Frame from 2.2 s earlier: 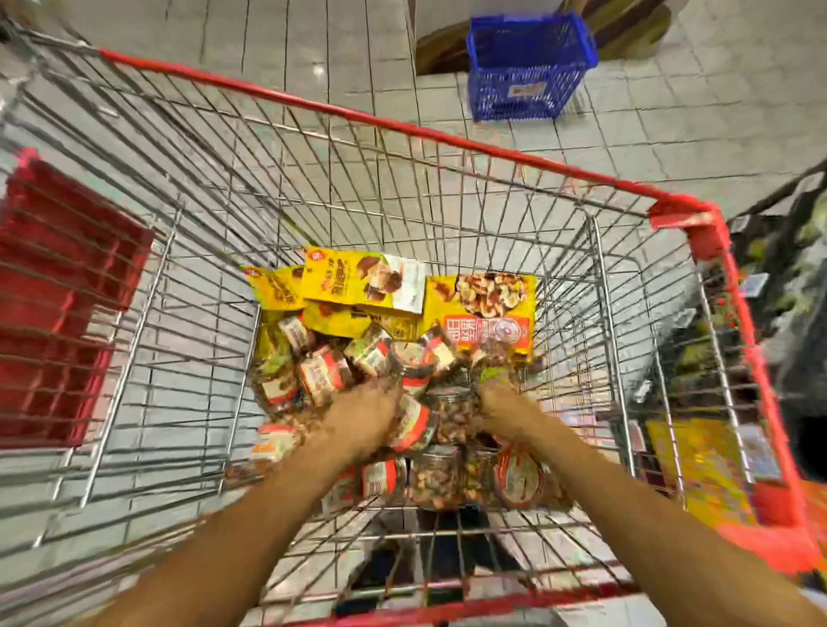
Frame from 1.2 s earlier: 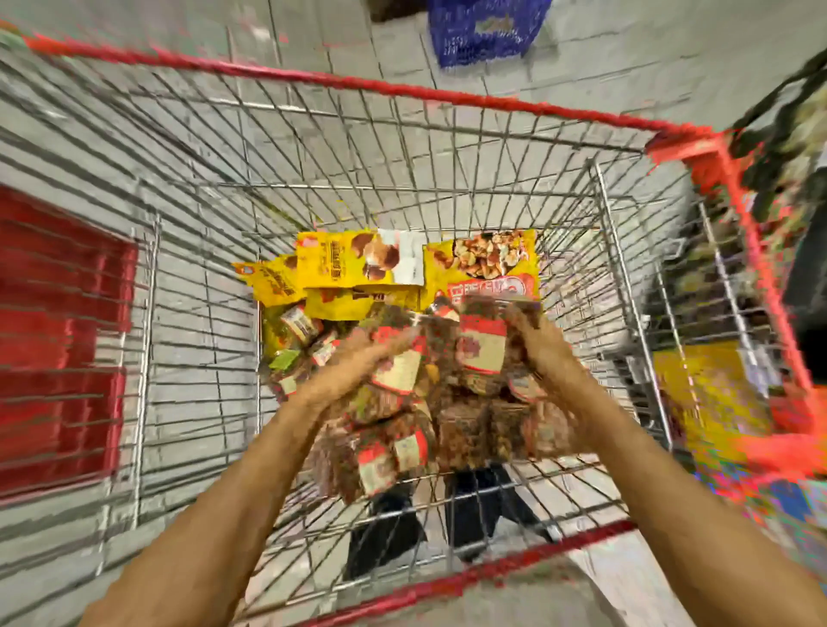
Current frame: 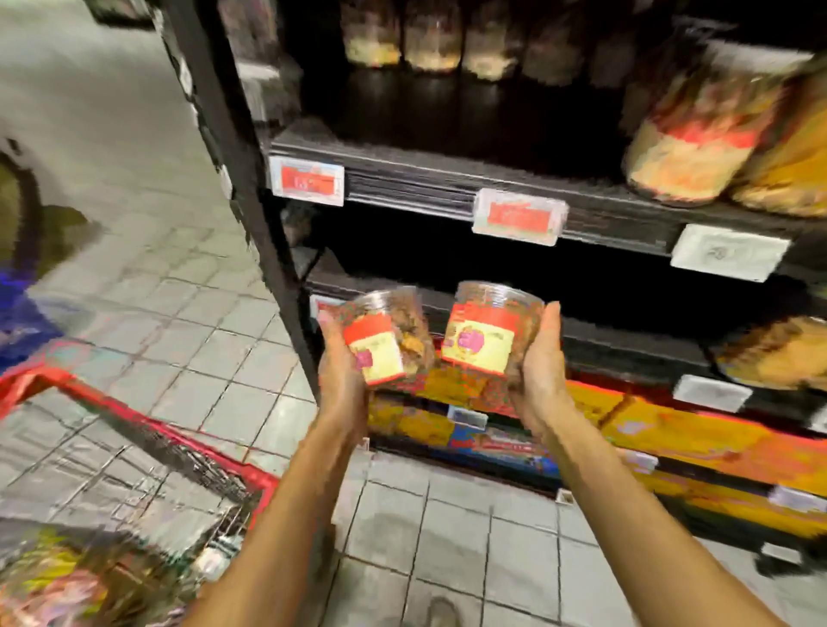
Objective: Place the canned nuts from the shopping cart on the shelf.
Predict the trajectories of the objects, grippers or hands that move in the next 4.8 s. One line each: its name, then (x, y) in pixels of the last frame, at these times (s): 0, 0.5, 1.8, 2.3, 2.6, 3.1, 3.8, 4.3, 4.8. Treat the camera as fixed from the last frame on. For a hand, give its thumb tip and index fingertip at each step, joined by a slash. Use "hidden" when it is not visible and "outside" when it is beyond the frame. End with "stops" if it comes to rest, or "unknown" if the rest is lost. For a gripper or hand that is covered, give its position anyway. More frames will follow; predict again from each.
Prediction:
clear cashew jar with red and yellow label: (386, 339) (370, 270) (383, 262) (385, 224) (380, 223) (339, 225) stops
clear cashew jar with red and yellow label: (490, 331) (452, 276) hidden (378, 270) (378, 270) (372, 273) (344, 271) stops
left hand: (323, 305)/(376, 319) (340, 250)/(351, 265) (348, 246)/(364, 237) (328, 212)/(355, 198) (320, 214)/(354, 204) (315, 260)/(351, 248) (303, 277)/(321, 266) outside outside
right hand: (545, 301)/(496, 321) (499, 252)/(462, 271) (443, 257)/(414, 259) (429, 214)/(405, 214) (425, 223)/(406, 221) (413, 238)/(390, 242) (387, 253)/(373, 248) (130, 458)/(90, 499) outside

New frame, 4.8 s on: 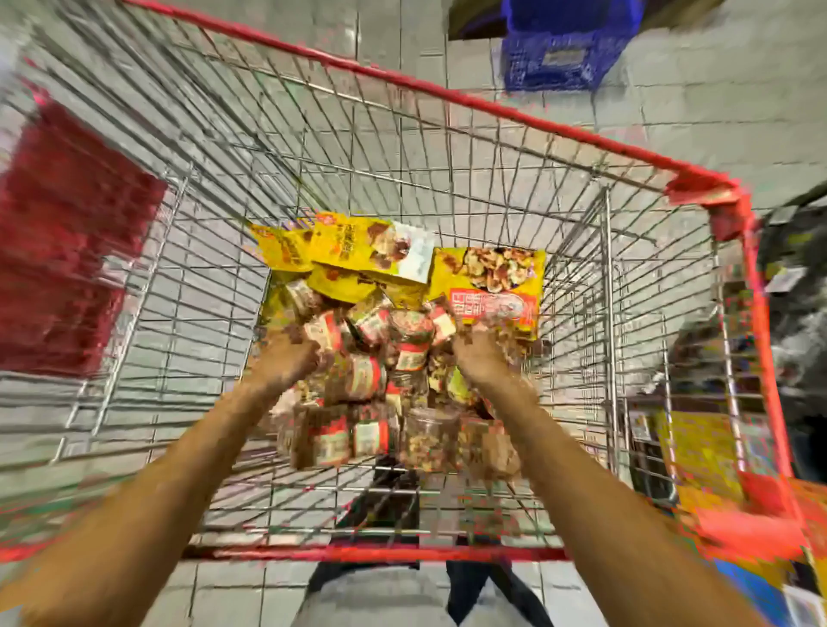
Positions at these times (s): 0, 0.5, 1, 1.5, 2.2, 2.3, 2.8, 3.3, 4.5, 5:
clear cashew jar with red and yellow label: (358, 378) (366, 373) (372, 299) outside outside outside outside outside outside outside
clear cashew jar with red and yellow label: (410, 341) (408, 330) (574, 403) outside outside outside outside outside outside outside
left hand: (318, 336)/(321, 352) (357, 364)/(362, 344) (370, 281)/(367, 306) outside outside outside outside outside outside outside
right hand: (449, 331)/(448, 333) (379, 330)/(438, 328) unknown

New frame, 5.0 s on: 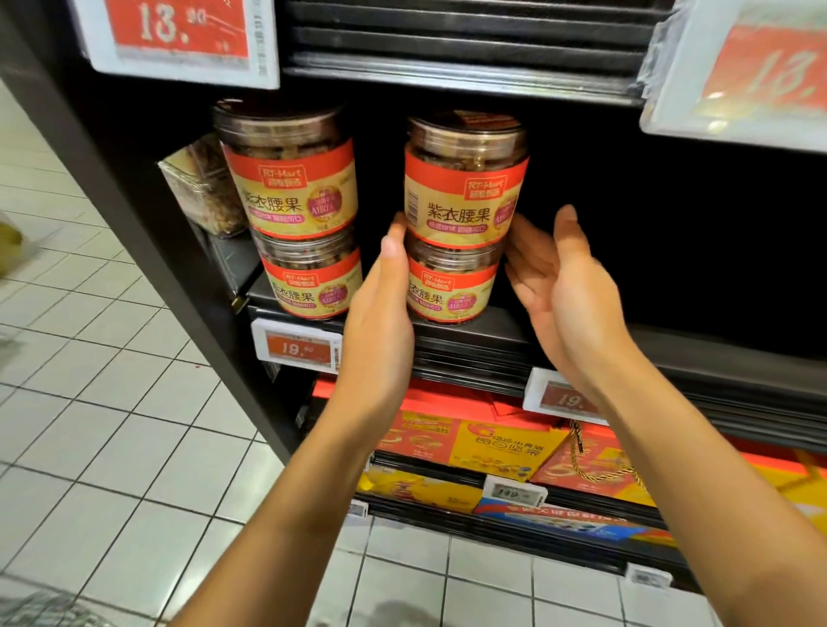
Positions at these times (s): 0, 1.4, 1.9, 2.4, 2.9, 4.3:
clear cashew jar with red and yellow label: (451, 281) (392, 282) stops

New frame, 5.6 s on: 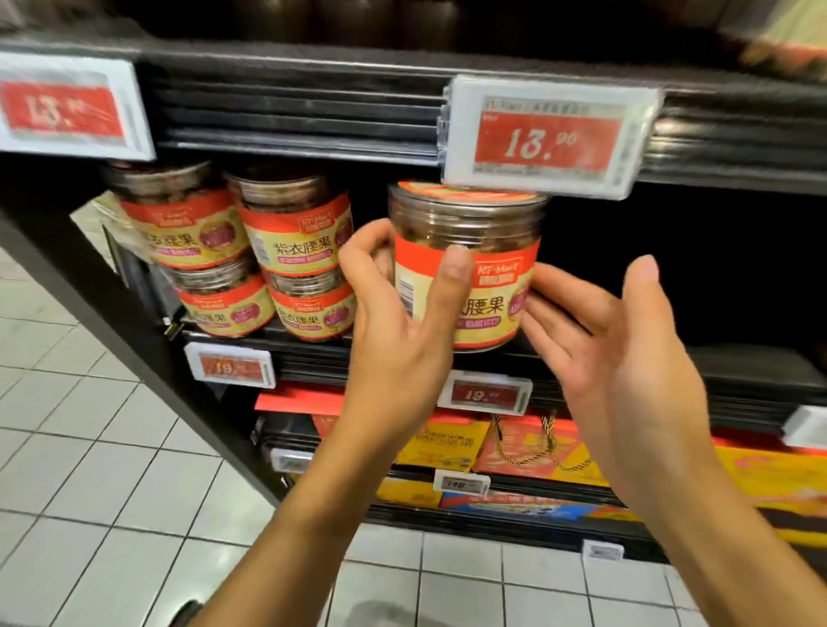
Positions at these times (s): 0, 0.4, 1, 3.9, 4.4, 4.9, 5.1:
clear cashew jar with red and yellow label: hidden (435, 302) (423, 313) hidden hidden (403, 311) (403, 311)
clear cashew jar with red and yellow label: (465, 266) (436, 220) (407, 231) stops
clear cashew jar with red and yellow label: hidden hidden hidden hidden hidden outside (612, 592)
left hand: (449, 250)/(413, 218) (372, 200)/(378, 203) (358, 278)/(367, 251) unknown
right hand: (617, 261)/(523, 269) (538, 197)/(486, 199) (511, 252)/(471, 251) unknown

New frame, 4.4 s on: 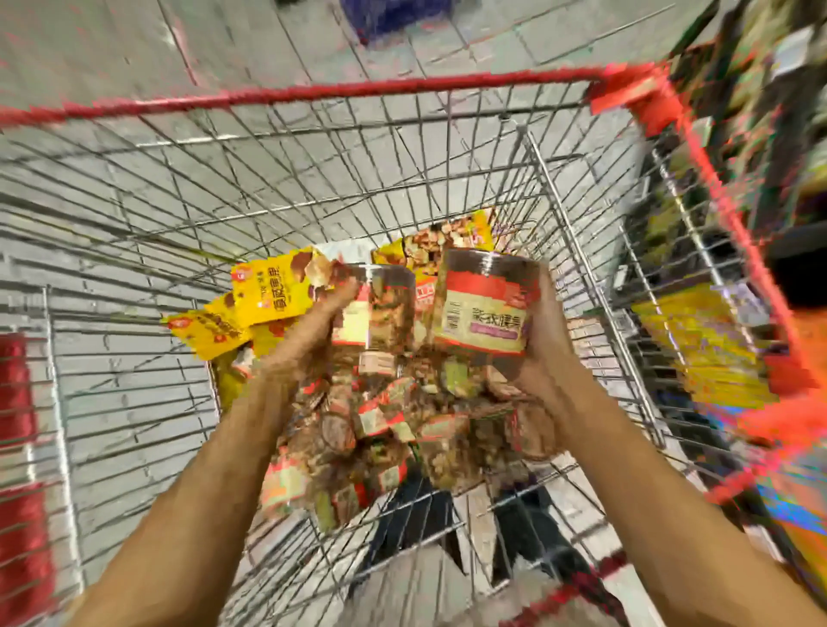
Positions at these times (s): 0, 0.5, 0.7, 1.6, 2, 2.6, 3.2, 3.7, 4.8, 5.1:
clear cashew jar with red and yellow label: (372, 308) outside outside outside outside outside outside outside stops
clear cashew jar with red and yellow label: (485, 304) outside outside outside outside outside outside stops
left hand: (370, 274)/(395, 304) outside outside outside outside outside outside outside (361, 422)/(364, 427) unknown
right hand: (552, 263)/(480, 270) outside outside outside outside outside outside outside (426, 382)/(432, 392) unknown

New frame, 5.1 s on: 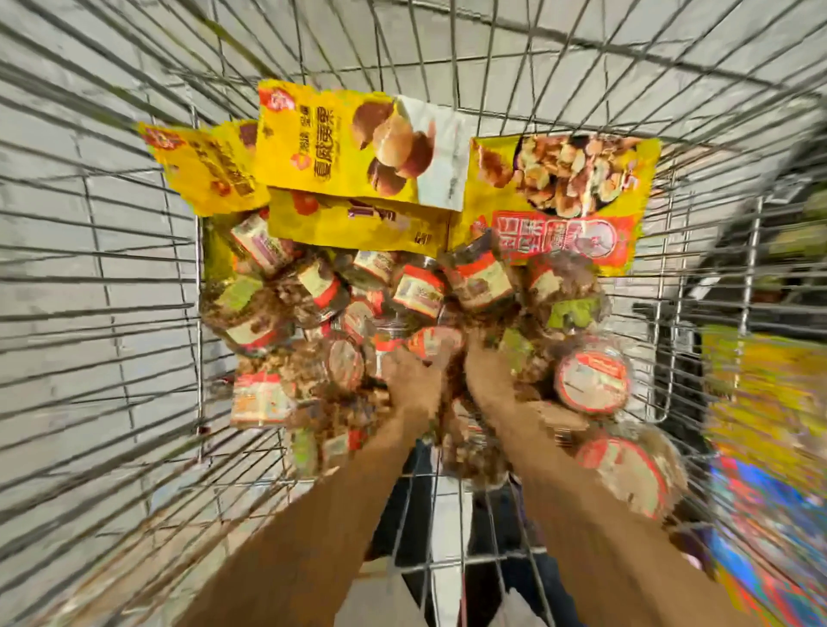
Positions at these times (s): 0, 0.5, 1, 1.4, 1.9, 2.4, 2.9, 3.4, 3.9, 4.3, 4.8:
clear cashew jar with red and yellow label: (435, 349) (465, 349) (560, 341) (648, 313) outside outside outside outside outside outside outside
clear cashew jar with red and yellow label: (479, 275) (479, 275) (513, 272) (547, 252) hidden hidden outside outside outside outside outside

